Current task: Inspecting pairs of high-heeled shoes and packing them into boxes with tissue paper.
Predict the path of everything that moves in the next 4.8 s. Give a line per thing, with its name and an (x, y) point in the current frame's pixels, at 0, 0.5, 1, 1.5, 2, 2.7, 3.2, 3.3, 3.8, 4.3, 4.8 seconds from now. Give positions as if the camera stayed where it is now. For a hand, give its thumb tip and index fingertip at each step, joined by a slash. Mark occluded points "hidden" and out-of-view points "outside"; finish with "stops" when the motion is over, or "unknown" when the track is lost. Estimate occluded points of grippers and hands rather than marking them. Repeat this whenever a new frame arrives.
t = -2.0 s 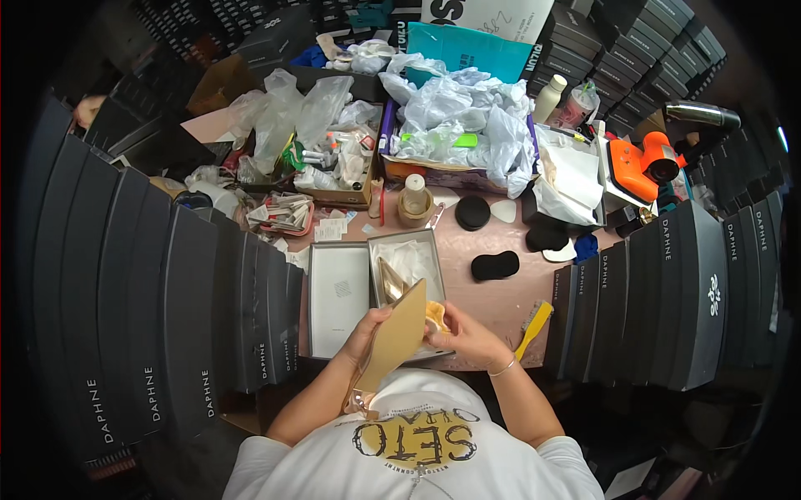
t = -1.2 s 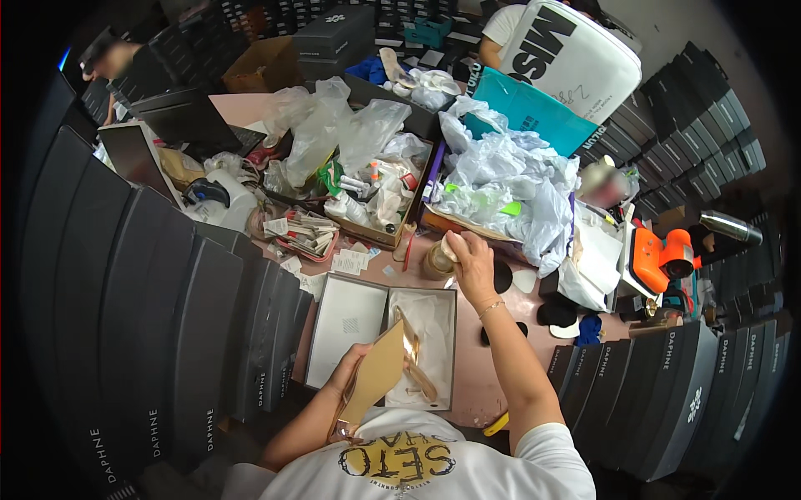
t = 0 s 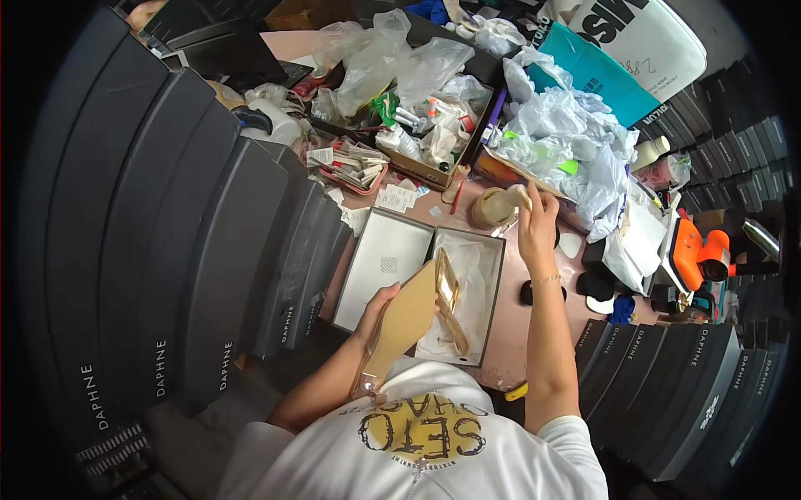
gold pointed high-heeled shoe: (402, 327) (423, 355) (416, 355) (408, 358) (401, 360) (402, 354) (405, 356) (415, 329) (402, 295) (400, 311) (401, 311)
small yellowish cleaning cloth: (523, 199) (461, 292) (459, 299) (441, 294) (426, 298) (443, 312) (446, 292) (390, 344) (389, 320) (396, 293) (448, 277)
left hand: (395, 284)/(430, 289) (427, 308)/(454, 318) (415, 308)/(443, 317) (405, 306)/(440, 307) (406, 300)/(437, 297) (394, 300)/(434, 308) (396, 306)/(440, 310) (401, 293)/(438, 299) (414, 238)/(447, 255) (412, 247)/(445, 255) (406, 252)/(438, 266)
right hand: (524, 207)/(532, 185) (454, 307)/(458, 299) (418, 367)/(421, 364) (435, 306)/(440, 301) (416, 308)/(427, 309) (427, 343)/(427, 338) (438, 300)/(446, 302) (411, 331)/(411, 326) (406, 322)/(406, 315) (402, 304)/(414, 300) (447, 282)/(456, 277)

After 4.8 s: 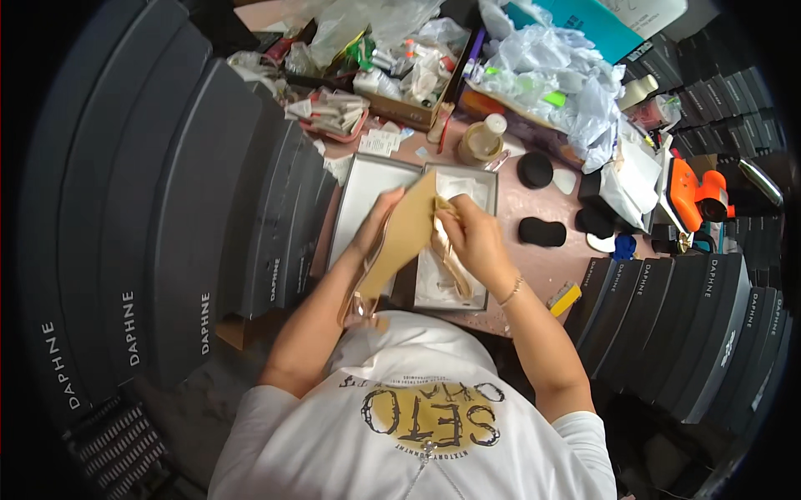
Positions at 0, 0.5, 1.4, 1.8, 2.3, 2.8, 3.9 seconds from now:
gold pointed high-heeled shoe: (396, 247) (372, 178) (387, 178) stops
gold pointed high-heeled shoe: (448, 260) (453, 238) (414, 273) (408, 294) (406, 290) (424, 289) (417, 240)
small yellowish cleaning cloth: (443, 206) hidden hidden hidden hidden hidden (518, 202)
left hand: (396, 186)/(431, 200) (402, 218)/(404, 204) (409, 236)/(439, 245) (404, 238)/(432, 246) (404, 234)/(436, 245) (425, 237)/(455, 252) (434, 256)/(441, 252)
right hand: (442, 215)/(451, 209) (459, 267)/(460, 266) (412, 271)/(404, 255) (407, 256)/(395, 232) (427, 257)/(423, 242) (484, 202)/(497, 183) (474, 302)/(468, 289)

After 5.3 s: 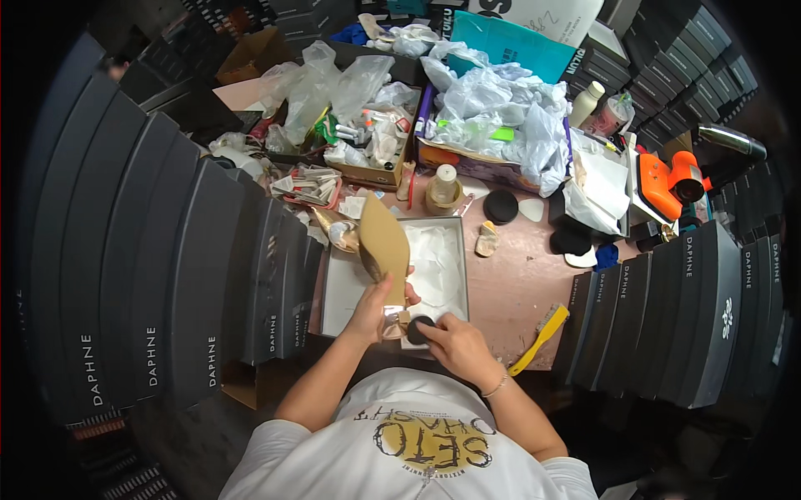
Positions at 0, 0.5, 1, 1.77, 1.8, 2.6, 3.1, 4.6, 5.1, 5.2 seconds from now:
gold pointed high-heeled shoe: (343, 234) (351, 241) (358, 260) (362, 286) (364, 287) (498, 312) (487, 315) (417, 300) stops
gold pointed high-heeled shoe: (388, 262) (414, 278) (414, 278) (414, 278) (414, 278) (420, 281) (428, 281) (410, 251) (394, 267) (412, 274)
black peanut-shaped sponge: (423, 331) (434, 329) (365, 324) (428, 328) (445, 317) (517, 272) (517, 272) (459, 307) (504, 298) (504, 298)
left hand: (386, 273)/(410, 271) (354, 245)/(361, 244) (368, 264)/(389, 258) (365, 299)/(396, 300) (365, 302)/(396, 305) (424, 297)/(426, 295) (427, 292)/(433, 291) (391, 251)/(420, 262) (386, 288)/(399, 276) (395, 309)/(401, 291)
right hand: (434, 345)/(422, 325) (438, 344)/(440, 318) (387, 343)/(375, 320) (437, 342)/(429, 321) (453, 335)/(447, 312) (494, 328)/(500, 309) (486, 331)/(494, 310) (463, 327)/(454, 303) (433, 314)/(452, 275) (403, 316)/(413, 294)

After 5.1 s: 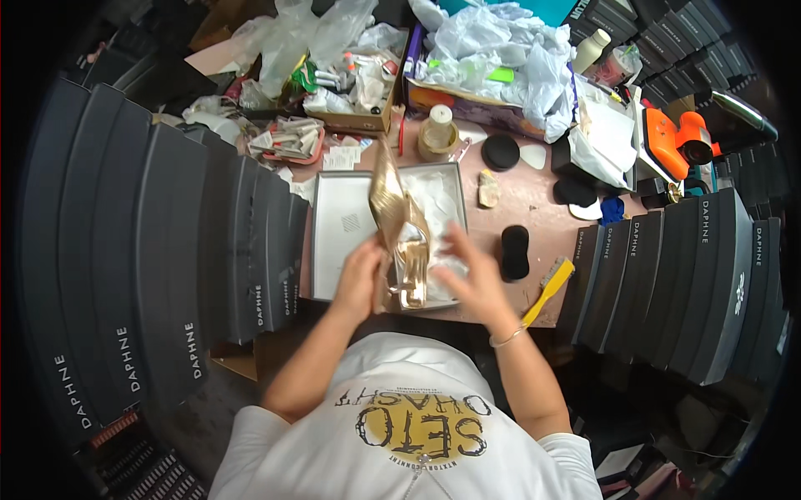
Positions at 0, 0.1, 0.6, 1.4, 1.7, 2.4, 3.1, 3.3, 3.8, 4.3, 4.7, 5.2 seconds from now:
gold pointed high-heeled shoe: (413, 256) (410, 255) (401, 251) (419, 238) (418, 238) (383, 293) (406, 303) (412, 299) (414, 284) (398, 279) stops
gold pointed high-heeled shoe: (387, 220) (408, 227) (360, 237) (378, 232) (378, 233) (366, 228) (369, 276) (371, 277) (371, 268) (361, 266) stops
left hand: (379, 245)/(393, 230) (390, 268)/(396, 247) (361, 279)/(372, 264) (370, 274)/(386, 262) (371, 275)/(387, 264) (382, 282)/(385, 247) (362, 252)/(377, 239) (360, 247)/(379, 236) (360, 231)/(380, 219) (354, 221)/(371, 216) stops
right hand: (433, 271)/(451, 226) (400, 275)/(409, 249) (428, 258)/(430, 248) (440, 265)/(454, 240) (438, 265)/(443, 240) (405, 267)/(405, 251) (439, 244)/(424, 239) (443, 239)/(425, 242) (437, 226)/(418, 232) (423, 220)/(411, 226) (414, 219)/(401, 224) (415, 223)/(400, 226)

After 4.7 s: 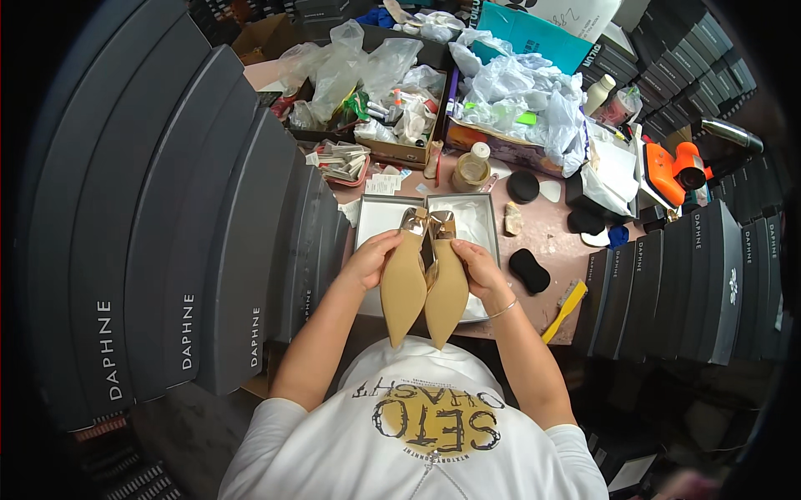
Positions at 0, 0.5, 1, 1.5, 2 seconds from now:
gold pointed high-heeled shoe: (446, 280) (446, 282) (446, 282) (432, 274) (426, 279)
gold pointed high-heeled shoe: (404, 278) (406, 279) (405, 276) (402, 262) (388, 258)
left hand: (401, 235)/(413, 235) (400, 237)/(412, 238) (401, 235)/(413, 235) (414, 244)/(409, 224) (426, 269)/(430, 250)
right hand: (455, 239)/(442, 244) (454, 243)/(440, 246) (453, 242)/(440, 245) (447, 234)/(434, 239) (509, 249)/(509, 245)

